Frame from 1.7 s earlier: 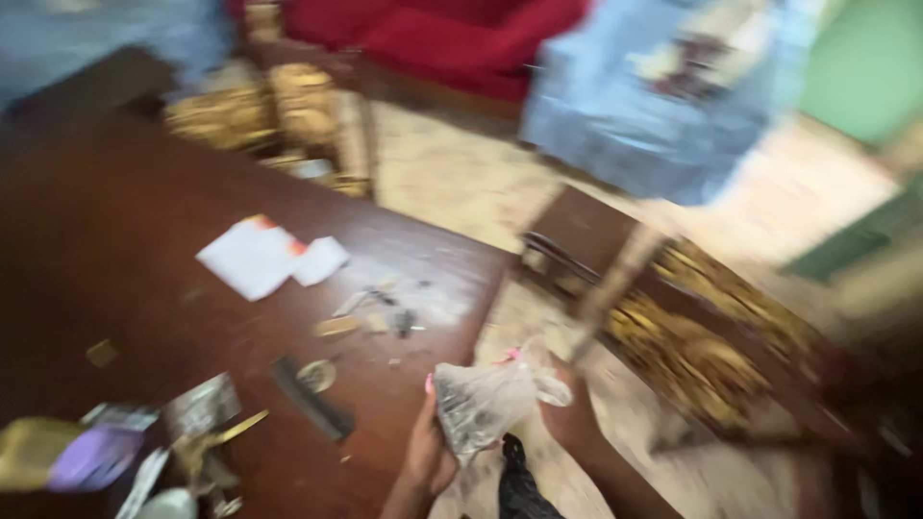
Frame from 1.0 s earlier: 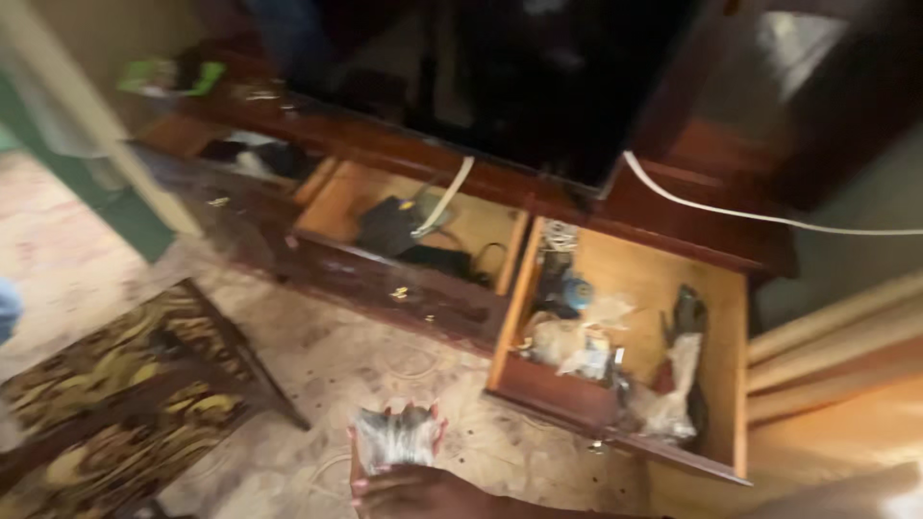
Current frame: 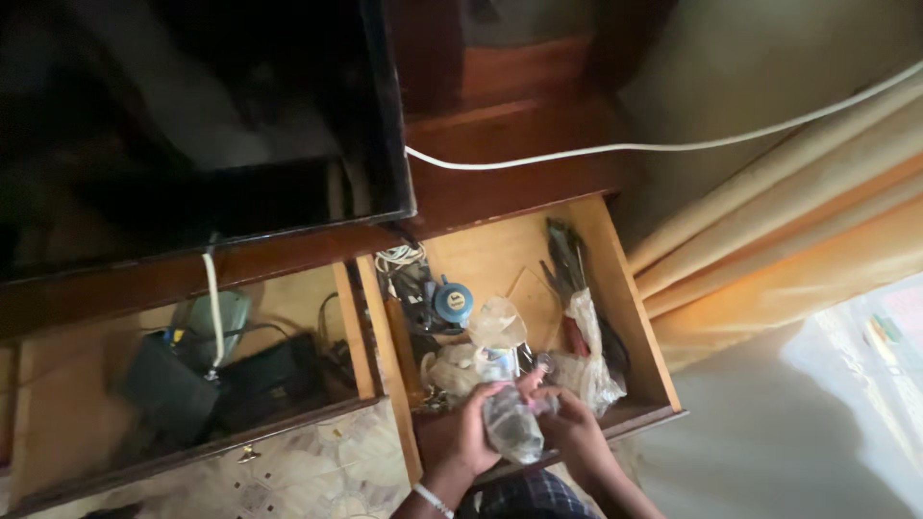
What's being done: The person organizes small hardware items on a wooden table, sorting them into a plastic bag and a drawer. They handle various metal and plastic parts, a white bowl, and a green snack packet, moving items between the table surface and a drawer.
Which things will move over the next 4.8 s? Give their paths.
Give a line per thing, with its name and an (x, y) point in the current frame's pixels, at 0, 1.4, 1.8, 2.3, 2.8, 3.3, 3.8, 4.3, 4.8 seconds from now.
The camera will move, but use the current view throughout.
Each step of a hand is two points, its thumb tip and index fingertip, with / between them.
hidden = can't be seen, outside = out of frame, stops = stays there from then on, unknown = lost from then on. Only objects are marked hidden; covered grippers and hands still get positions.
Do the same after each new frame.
left hand: (495, 379)/(516, 387) outside outside outside outside outside outside outside outside
right hand: (538, 413)/(532, 391) (425, 383)/(403, 373) outside outside outside outside outside outside outside

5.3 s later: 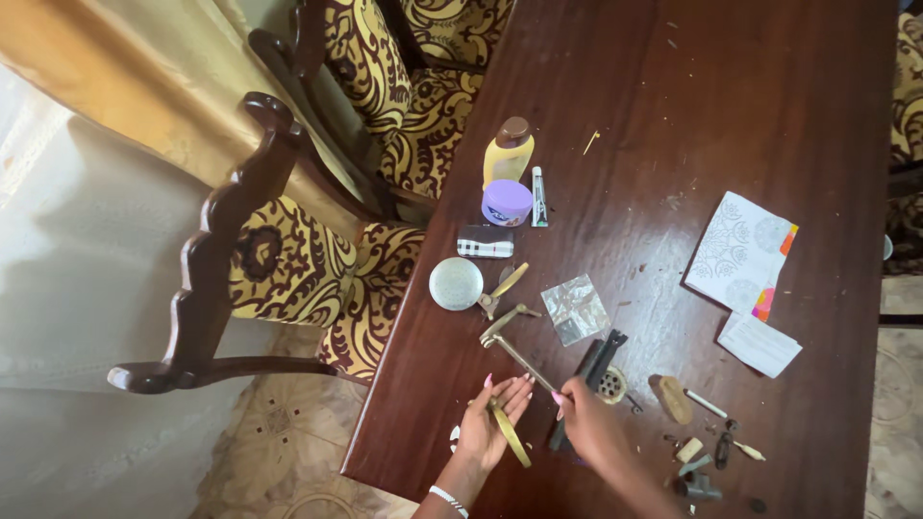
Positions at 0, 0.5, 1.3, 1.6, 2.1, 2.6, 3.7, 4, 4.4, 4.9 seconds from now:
round white bowl-shaped cover: (456, 284) (456, 284) (456, 284) (456, 284) (456, 284) (456, 284) (477, 324) (459, 423) (440, 437) (385, 439)
curved brass window handle: (508, 431) (454, 420) hidden hidden hidden hidden (434, 437) hidden hidden hidden
long brass window stay: (525, 365) (469, 432) (485, 418) (471, 425) (459, 436) (470, 402) (441, 433) (435, 376) (467, 484) (423, 482)
brass window handle: (503, 320) (503, 320) (497, 393) (481, 430) (474, 439) hidden (457, 427) hidden hidden hidden
brass window handle with plate: (503, 287) (503, 287) (503, 287) (503, 287) (500, 324) (476, 391) (431, 423) hidden hidden hidden
left hand: (485, 377)/(516, 374) (461, 390)/(462, 394) (463, 378)/(483, 371) (469, 389)/(472, 386) (455, 400)/(456, 398) (463, 393)/(481, 389) (418, 395)/(434, 378) (425, 388)/(467, 377) (413, 401)/(439, 390) (354, 408)/(389, 391)
right hand: (557, 395)/(564, 394) (530, 355)/(522, 332) (484, 386)/(491, 385) (505, 341)/(489, 319) (512, 333)/(503, 314) (480, 404)/(479, 396) (469, 344)/(477, 314) (471, 447)/(451, 409) (522, 390)/(531, 378) (535, 375)/(538, 371)

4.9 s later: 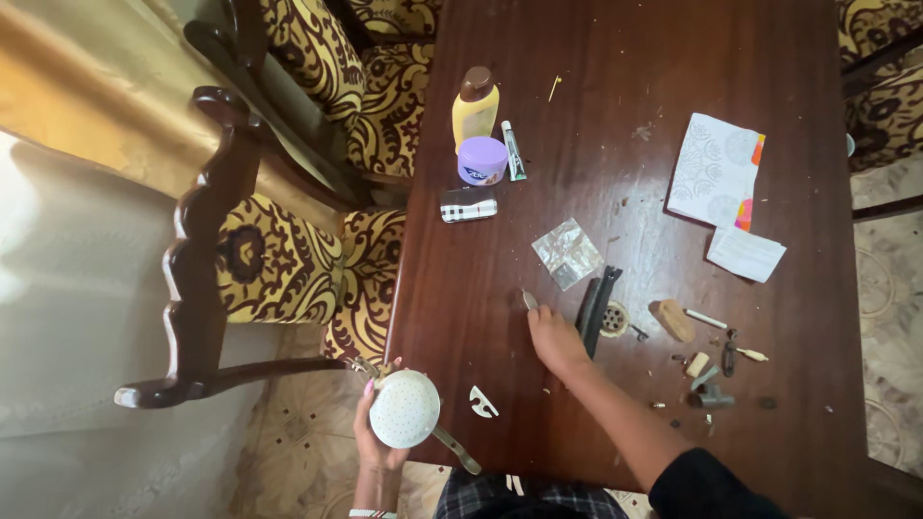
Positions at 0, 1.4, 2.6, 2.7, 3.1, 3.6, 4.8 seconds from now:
round white bowl-shaped cover: (404, 409) outside outside outside outside outside outside
long brass window stay: (448, 441) outside outside outside hidden hidden hidden
small rimless eyeglasses: (532, 304) hidden hidden hidden outside outside hidden
left hand: (368, 385)/(399, 364) outside outside outside outside outside outside
right hand: (537, 326)/(539, 322) outside outside outside outside outside outside

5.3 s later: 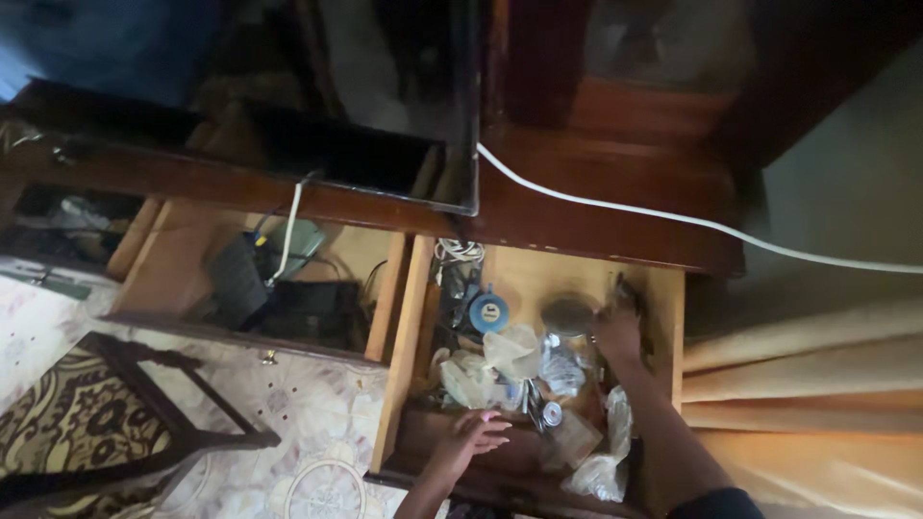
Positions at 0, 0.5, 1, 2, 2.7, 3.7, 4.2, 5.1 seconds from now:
left hand: (483, 415)/(496, 414) (447, 460)/(463, 452) outside outside outside outside outside outside
right hand: (593, 308)/(605, 308) (619, 303)/(626, 281) (452, 420)/(458, 408) outside outside outside outside outside

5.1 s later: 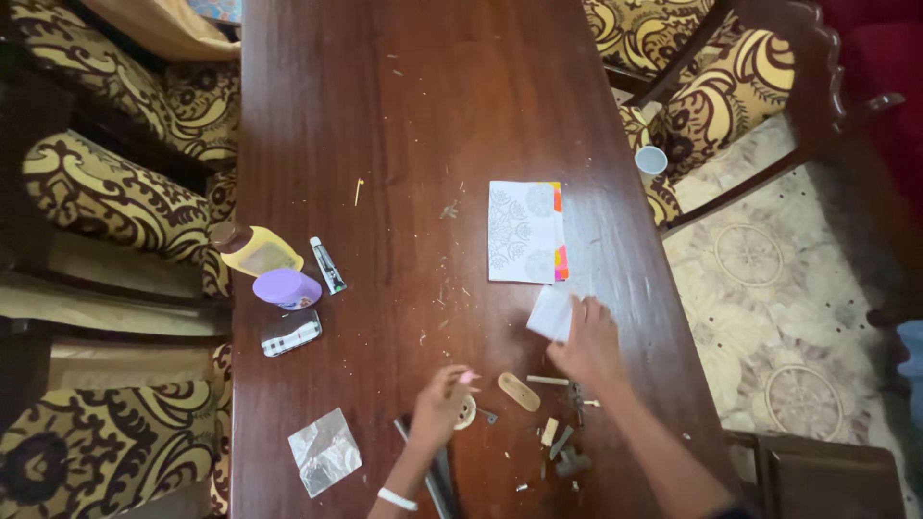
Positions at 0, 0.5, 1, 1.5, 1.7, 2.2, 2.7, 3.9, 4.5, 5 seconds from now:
white instruction leaflet: (554, 314) (463, 422) (423, 511) outside (475, 512) (472, 510) outside outside outside (481, 504)
left hand: (467, 380)/(468, 369) (438, 391)/(466, 388) (408, 459)/(412, 460) outside/(461, 515) outside/(463, 474) (404, 478)/(424, 444) (395, 493)/(420, 457) outside/(479, 501) outside/(477, 513) (408, 492)/(434, 488)
right hand: (555, 343)/(573, 294) (499, 483)/(487, 458) outside/(434, 503) outside/(482, 510) outside/(493, 511) outside/(592, 489) outside/(530, 510) outside outside/(481, 518) outside/(525, 507)

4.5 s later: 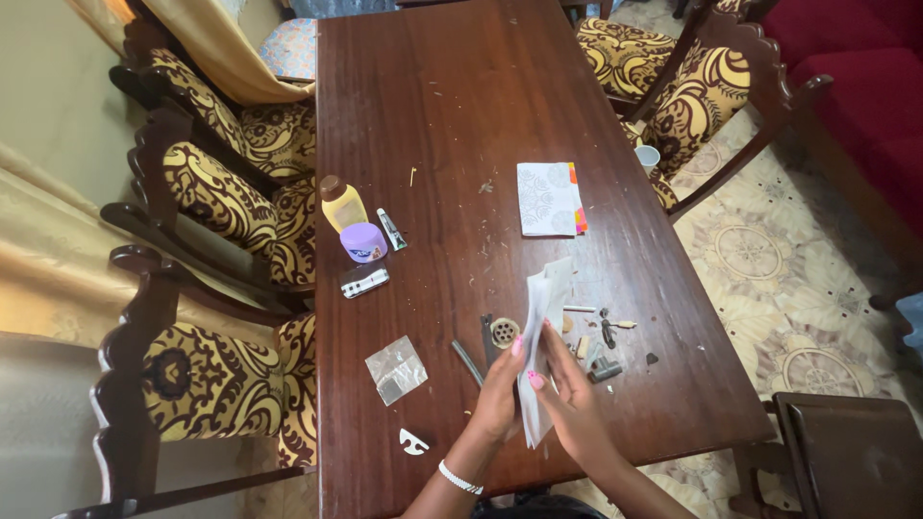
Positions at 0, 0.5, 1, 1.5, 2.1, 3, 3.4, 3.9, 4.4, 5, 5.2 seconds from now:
white instruction leaflet: (541, 350) (543, 336) (553, 326) (546, 378) (572, 382) (544, 427) (544, 389) (495, 324) (460, 328) (478, 309) (477, 324)
folded patterned paper with colorful edge: (551, 199) (551, 199) (551, 199) (551, 199) (551, 199) (551, 199) (551, 199) (551, 199) (552, 181) (587, 207) (529, 267)
left hand: (520, 346)/(543, 330) (489, 326)/(505, 333) (450, 301)/(468, 314) (509, 283)/(503, 270) (508, 324)/(513, 322) (490, 381)/(488, 386) (477, 358)/(490, 336) (466, 324)/(469, 322) (438, 326)/(438, 324) (447, 314)/(454, 309) (456, 333)/(461, 324)
right hand: (532, 376)/(547, 326) (593, 353)/(575, 347) (658, 330)/(649, 325) (582, 334)/(578, 331) (616, 342)/(607, 339) (606, 404)/(588, 405) (579, 386)/(574, 370) (559, 268)/(568, 257) (558, 218)/(554, 197) (634, 230)/(632, 223) (543, 324)/(529, 301)

